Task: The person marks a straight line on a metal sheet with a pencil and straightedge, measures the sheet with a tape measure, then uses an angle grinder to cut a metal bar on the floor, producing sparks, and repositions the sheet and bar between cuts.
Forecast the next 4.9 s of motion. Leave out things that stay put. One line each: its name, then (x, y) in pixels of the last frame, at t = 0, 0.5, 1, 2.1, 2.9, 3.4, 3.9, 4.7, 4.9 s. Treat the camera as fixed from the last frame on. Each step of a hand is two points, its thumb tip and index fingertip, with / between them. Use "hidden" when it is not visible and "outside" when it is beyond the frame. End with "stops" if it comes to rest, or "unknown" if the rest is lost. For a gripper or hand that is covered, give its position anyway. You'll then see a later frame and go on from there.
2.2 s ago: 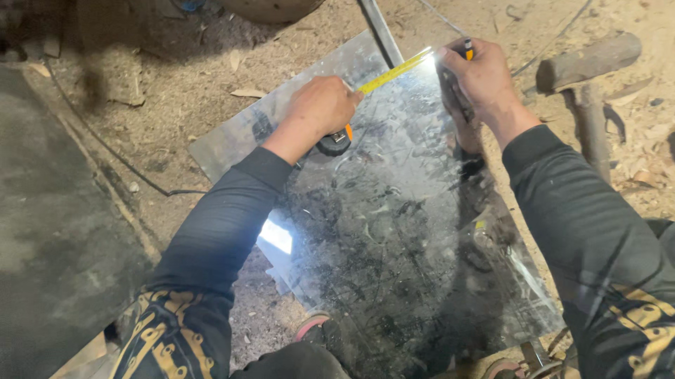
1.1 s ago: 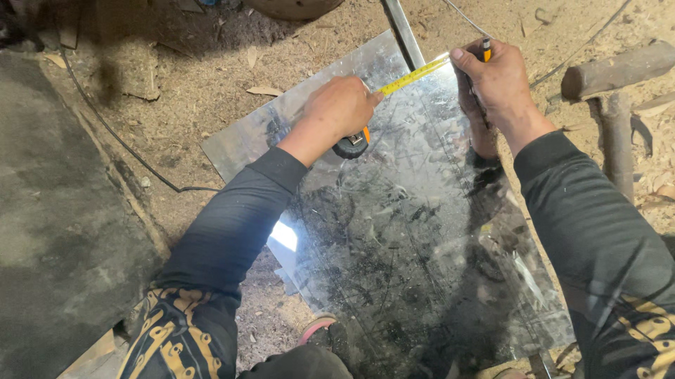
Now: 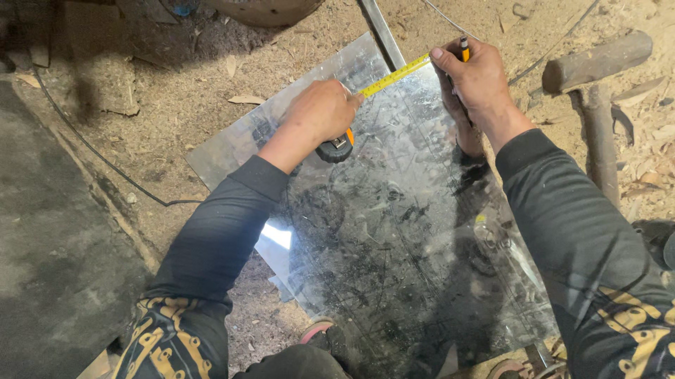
black and orange tape measure: (335, 145) (337, 146) (334, 141) (441, 319) (445, 330) (445, 330) (443, 329) (443, 294) (378, 296)
orange pencil: (464, 49) (466, 50) hidden (561, 267) (549, 263) (549, 264) (554, 267) (604, 238) (596, 268)
left hand: (361, 99)/(342, 113) (361, 100)/(343, 114) (374, 99)/(360, 105) (472, 297)/(455, 298) (475, 302)/(455, 299) (475, 303)/(457, 300) (473, 301)/(455, 298) (491, 278)/(464, 259) (416, 225)/(397, 214)
right hand: (434, 53)/(441, 58) (435, 54)/(442, 60) (647, 182)/(660, 169) (539, 275)/(538, 264) (527, 270)/(538, 261) (528, 272)/(535, 263) (532, 272)/(538, 265) (578, 241)/(578, 249) (569, 274)/(576, 273)

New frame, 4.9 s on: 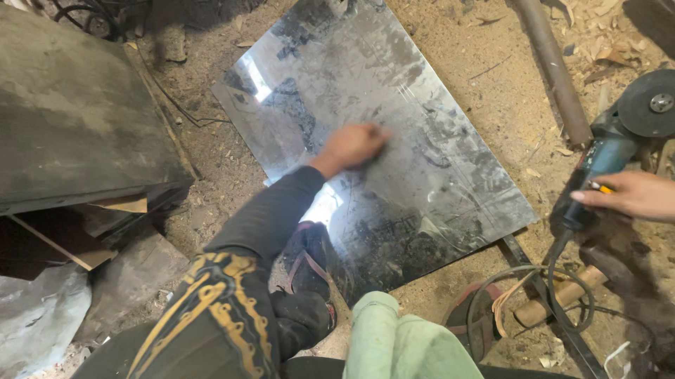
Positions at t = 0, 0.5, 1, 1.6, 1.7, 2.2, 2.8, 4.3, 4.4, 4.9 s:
black and orange tape measure: (359, 210) (227, 209) hidden hidden hidden hidden hidden (238, 198) stops
orange pencil: (602, 188) (637, 233) (633, 240) (627, 252) stops
large shiny metal sheet: (369, 139) (369, 139) (365, 145) (391, 146) (391, 145) (392, 147) (396, 149) (389, 153) (383, 147) (379, 139)
blue angle grinder: (610, 153) (610, 153) (610, 153) (610, 153) (610, 153) (610, 153) (610, 153) (649, 244) (625, 259) (572, 285)
long square metal bar: (543, 293) (543, 293) (543, 293) (525, 267) (522, 266) (515, 271) (537, 315) (498, 271) stops
left hand: (384, 138)/(375, 140) (250, 169)/(235, 179) (265, 141)/(252, 160) (279, 131)/(274, 144) (279, 132)/(273, 146) (278, 132)/(274, 145) (273, 139)/(263, 153) (467, 251)/(473, 203) (462, 249)/(469, 201) (452, 242)/(460, 193)
right hand: (569, 196)/(588, 203) (613, 236)/(636, 239) (586, 238)/(604, 241) (517, 273)/(532, 269) (515, 274)/(529, 271) (509, 283)/(530, 283) (562, 347)/(587, 344) (649, 268)/(635, 239) (620, 273)/(605, 250) (636, 269)/(553, 268)

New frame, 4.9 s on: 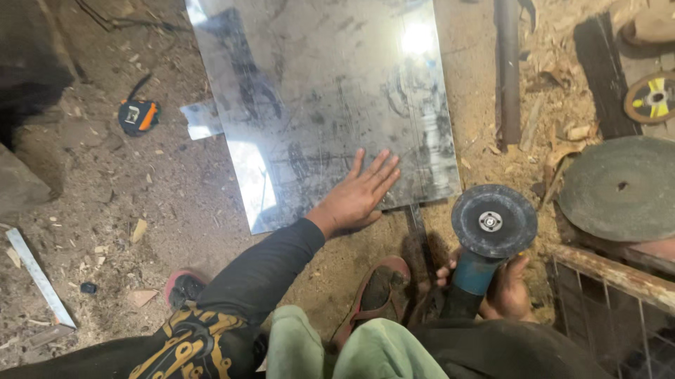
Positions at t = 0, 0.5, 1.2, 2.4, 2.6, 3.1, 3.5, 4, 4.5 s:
large shiny metal sheet: (329, 93) (326, 84) (334, 132) (336, 141) stops
blue angle grinder: (477, 265) (476, 268) (471, 254) (461, 254) (462, 255) (461, 255) (463, 255) stops
right hand: (523, 258)/(459, 250) (526, 247)/(465, 243) (489, 247)/(487, 266) (480, 248)/(469, 251) (480, 250)/(470, 253) (480, 249)/(472, 255) (482, 248)/(478, 263) (480, 247)/(481, 267) (483, 244)/(485, 261)

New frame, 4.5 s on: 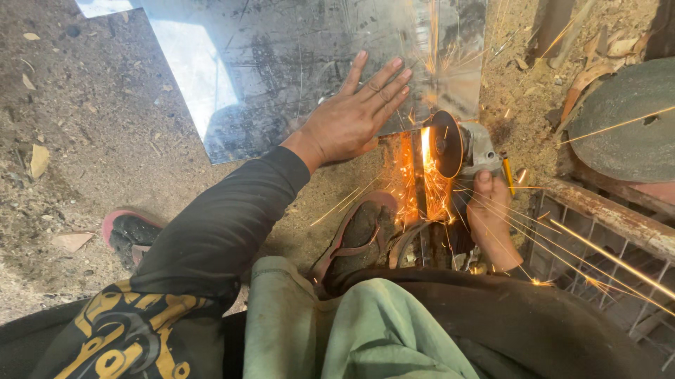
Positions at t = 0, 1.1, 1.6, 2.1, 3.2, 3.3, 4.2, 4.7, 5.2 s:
blue angle grinder: (467, 185) (469, 177) (469, 174) (469, 168) (469, 163) (470, 161) stops
left hand: (375, 145)/(408, 88) (381, 136)/(409, 90) (380, 132)/(408, 90) (380, 138)/(408, 92) (381, 132)/(409, 93) stops
right hand: (482, 174)/(477, 191) (485, 165)/(478, 187) (484, 160)/(477, 183) (483, 156)/(470, 169) (484, 147)/(476, 166) (486, 145)/(478, 168) (485, 140)/(478, 163) (486, 137)/(475, 164) (488, 136)/(471, 159)

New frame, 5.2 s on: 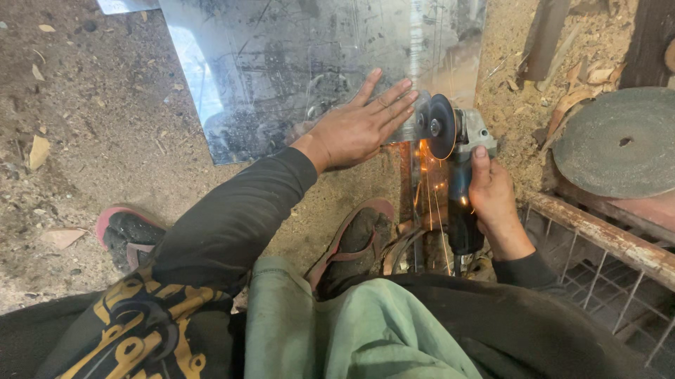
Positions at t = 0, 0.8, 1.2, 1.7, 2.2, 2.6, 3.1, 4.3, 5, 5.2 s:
large shiny metal sheet: (324, 37) (325, 36) (325, 34) (322, 29) (324, 33) (326, 34) (326, 33) (204, 6) (246, 28) (255, 23)
blue angle grinder: (464, 168) (465, 167) (468, 168) (478, 175) (465, 166) (464, 164) (474, 169) (415, 118) (383, 143) (365, 149)
left hand: (384, 141)/(411, 108) (383, 144)/(410, 108) (380, 139)/(412, 108) (380, 136)/(412, 105) (381, 137)/(412, 107) (382, 137)/(412, 106) (380, 137)/(413, 108) (186, 141)/(219, 99) (146, 104)/(163, 112) (140, 101)/(142, 98)
right hand: (481, 150)/(464, 171) (480, 146)/(467, 170) (491, 150)/(471, 172) (511, 157)/(481, 170) (490, 150)/(470, 170) (484, 146)/(469, 172) (507, 155)/(475, 166) (416, 76)/(407, 111) (368, 122)/(381, 124) (354, 127)/(372, 134)

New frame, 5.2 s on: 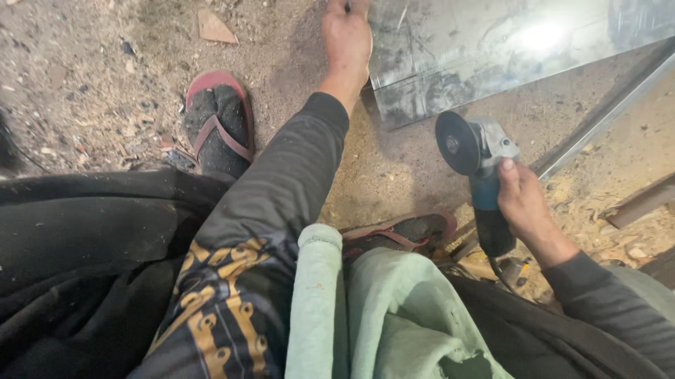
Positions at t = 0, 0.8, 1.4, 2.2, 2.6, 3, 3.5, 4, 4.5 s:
large shiny metal sheet: (506, 32) outside outside outside outside outside outside outside outside
blue angle grinder: (486, 182) (529, 148) outside outside (536, 226) (510, 200) (500, 195) stops
left hand: outside (396, 15)/outside (362, 32)/outside (585, 0)/outside outside outside outside outside/(552, 3) outside/(545, 1)
right hand: (505, 162)/(494, 176) (574, 125)/(522, 137) outside outside (578, 228)/(535, 218) (547, 194)/(511, 196) (535, 184)/(505, 200) (531, 184)/(500, 197) (533, 185)/(500, 193)

